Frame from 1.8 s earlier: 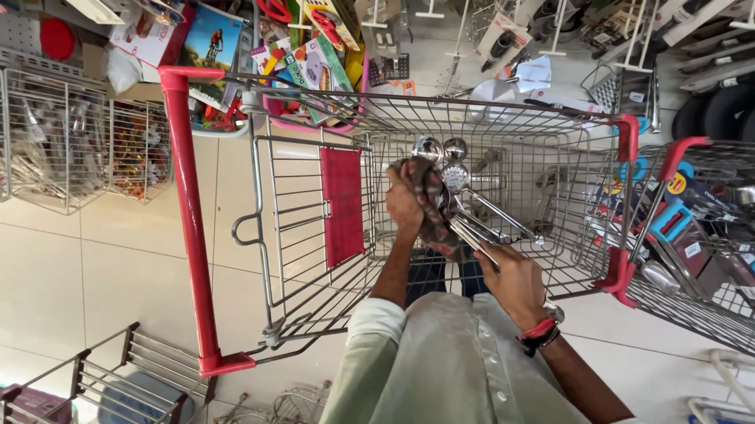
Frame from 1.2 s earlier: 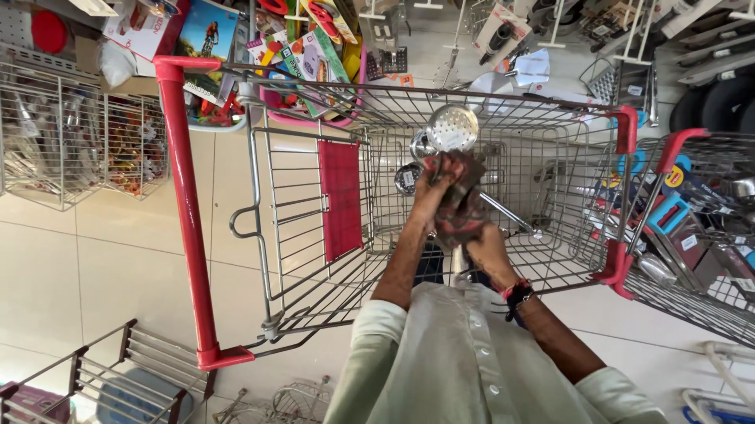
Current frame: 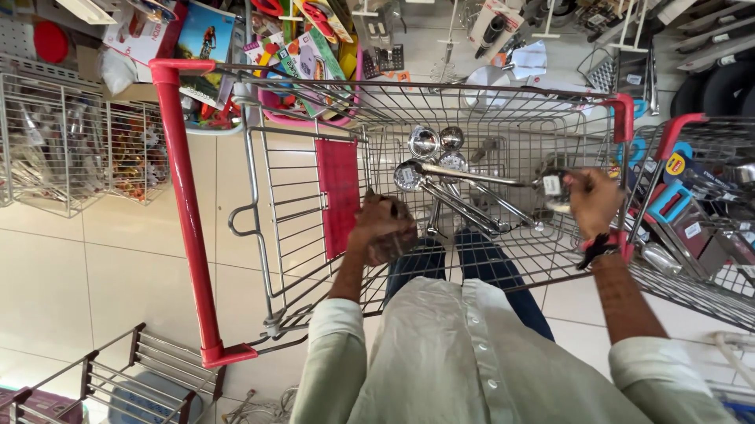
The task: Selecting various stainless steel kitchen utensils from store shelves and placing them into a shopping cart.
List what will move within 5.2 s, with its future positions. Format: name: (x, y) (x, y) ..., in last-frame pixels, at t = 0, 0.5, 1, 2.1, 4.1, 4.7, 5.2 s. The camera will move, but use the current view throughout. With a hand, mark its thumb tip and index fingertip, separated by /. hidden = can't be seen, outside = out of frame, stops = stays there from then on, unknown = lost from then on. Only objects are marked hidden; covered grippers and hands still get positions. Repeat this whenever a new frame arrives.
dark patterned cleaning cloth: (389, 231) (405, 213) (405, 213) (405, 213) (405, 213) (405, 213) (396, 205)
perforated steel skimmer: (501, 181) (457, 206) (470, 197) hidden hidden hidden hidden
perforated steel skimmer: (481, 190) (481, 190) (481, 190) (481, 190) (481, 190) (481, 190) (475, 166)
left hand: (408, 224)/(395, 208) (388, 153)/(397, 150) (473, 116)/(480, 113) unknown
right hand: (571, 177)/(570, 176) (500, 229)/(503, 222) (483, 122)/(479, 123) unknown

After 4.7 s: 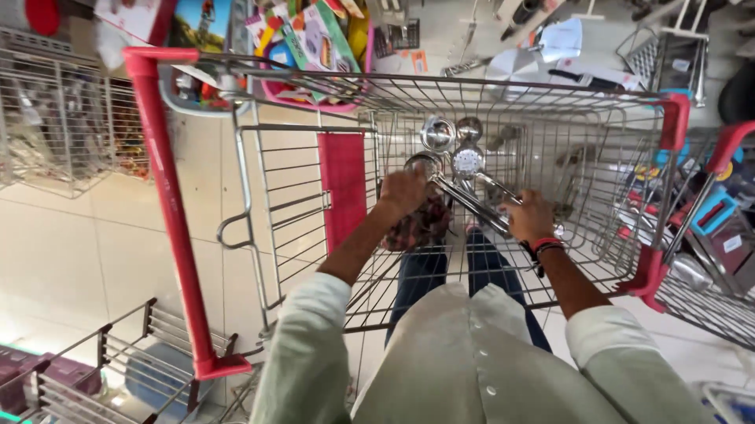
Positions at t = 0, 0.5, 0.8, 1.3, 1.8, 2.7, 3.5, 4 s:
dark patterned cleaning cloth: (419, 221) (406, 214) (411, 216) (424, 158) (455, 203) (460, 219) (430, 210) (430, 210)
perforated steel skimmer: (492, 184) (494, 185) (488, 194) (469, 208) (482, 200) (538, 177) (500, 199) (473, 219)
left hand: (432, 181)/(416, 170) (449, 225)/(436, 219) (430, 199)/(425, 202) (461, 183)/(452, 159) (430, 162)/(440, 157) (488, 231)/(477, 199) (421, 154)/(438, 156) (507, 127)/(509, 131)
right hand: (512, 222)/(500, 208) (494, 210)/(497, 207) (499, 214)/(493, 202) (487, 243)/(486, 219) (489, 253)/(494, 227) (597, 153)/(607, 140) (555, 238)/(562, 227) (539, 179)/(532, 165)

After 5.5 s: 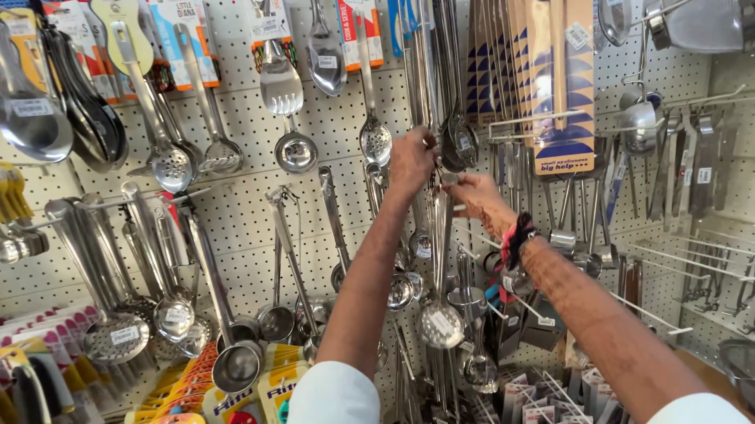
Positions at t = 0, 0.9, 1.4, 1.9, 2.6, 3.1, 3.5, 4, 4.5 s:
right hand: (447, 186)/(444, 185) (444, 177)/(446, 176) (441, 201)/(448, 193) unknown

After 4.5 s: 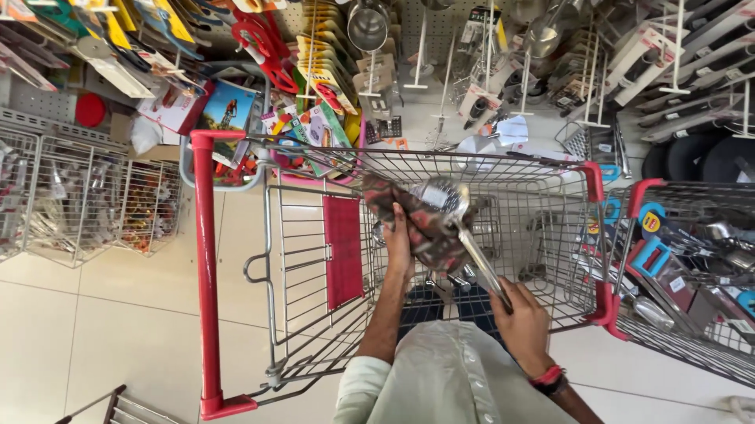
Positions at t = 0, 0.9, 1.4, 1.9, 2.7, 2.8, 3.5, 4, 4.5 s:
dark patterned cleaning cloth: (419, 224) (471, 219) (436, 270) (398, 271) (416, 272) (416, 272) (416, 272) (416, 272) hidden
perforated steel skimmer: (464, 233) (489, 220) (519, 239) (568, 217) (454, 255) (446, 264) (504, 265) (563, 245) outside
left hand: (402, 209)/(410, 207) (474, 253)/(475, 240) (430, 296)/(431, 286) (392, 303)/(382, 286) (411, 212)/(420, 210) (434, 221)/(442, 215) (485, 206)/(487, 216) (543, 145)/(546, 147) outside
right hand: (488, 294)/(495, 279) (510, 212)/(510, 202) (568, 206)/(573, 208) (634, 210)/(643, 205) (500, 280)/(515, 264) (484, 265)/(494, 243) (497, 222)/(495, 211) (545, 184)/(548, 168) outside

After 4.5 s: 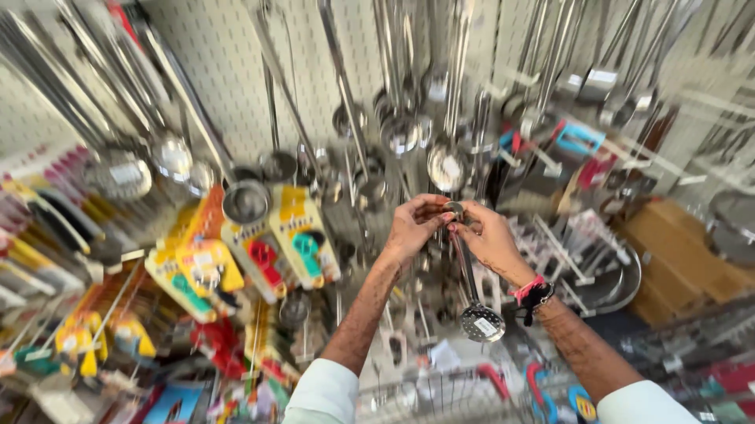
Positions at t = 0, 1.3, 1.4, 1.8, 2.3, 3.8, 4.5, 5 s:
perforated steel skimmer: (470, 283) (480, 107) (478, 111) (484, 113) (493, 120) (448, 117) (447, 116) (438, 159)
left hand: (447, 216)/(447, 203) outside outside outside outside (457, 6)/outside (443, 74)/(460, 18) (407, 248)/(422, 217)
right hand: (455, 226)/(447, 211) outside outside (472, 1)/outside (485, 2)/outside (461, 22)/(466, 0) (461, 29)/(469, 29) (461, 167)/(476, 134)

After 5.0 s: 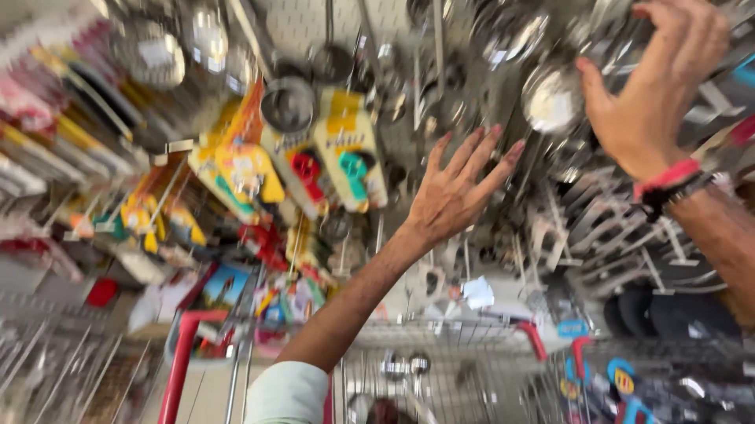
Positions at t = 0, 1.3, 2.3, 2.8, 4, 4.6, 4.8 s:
dark patterned cleaning cloth: (387, 412) outside outside (346, 383) (375, 383) (393, 417) outside
perforated steel skimmer: hidden outside outside (388, 413) (383, 368) (440, 371) (450, 386)
left hand: (483, 181)/(518, 146) outside outside (373, 393)/(348, 379) (377, 358)/(379, 350) outside/(412, 409) outside
right hand: (595, 78)/(647, 23) outside outside outside outside/(422, 415) (475, 332)/(476, 323) (490, 349)/(493, 344)

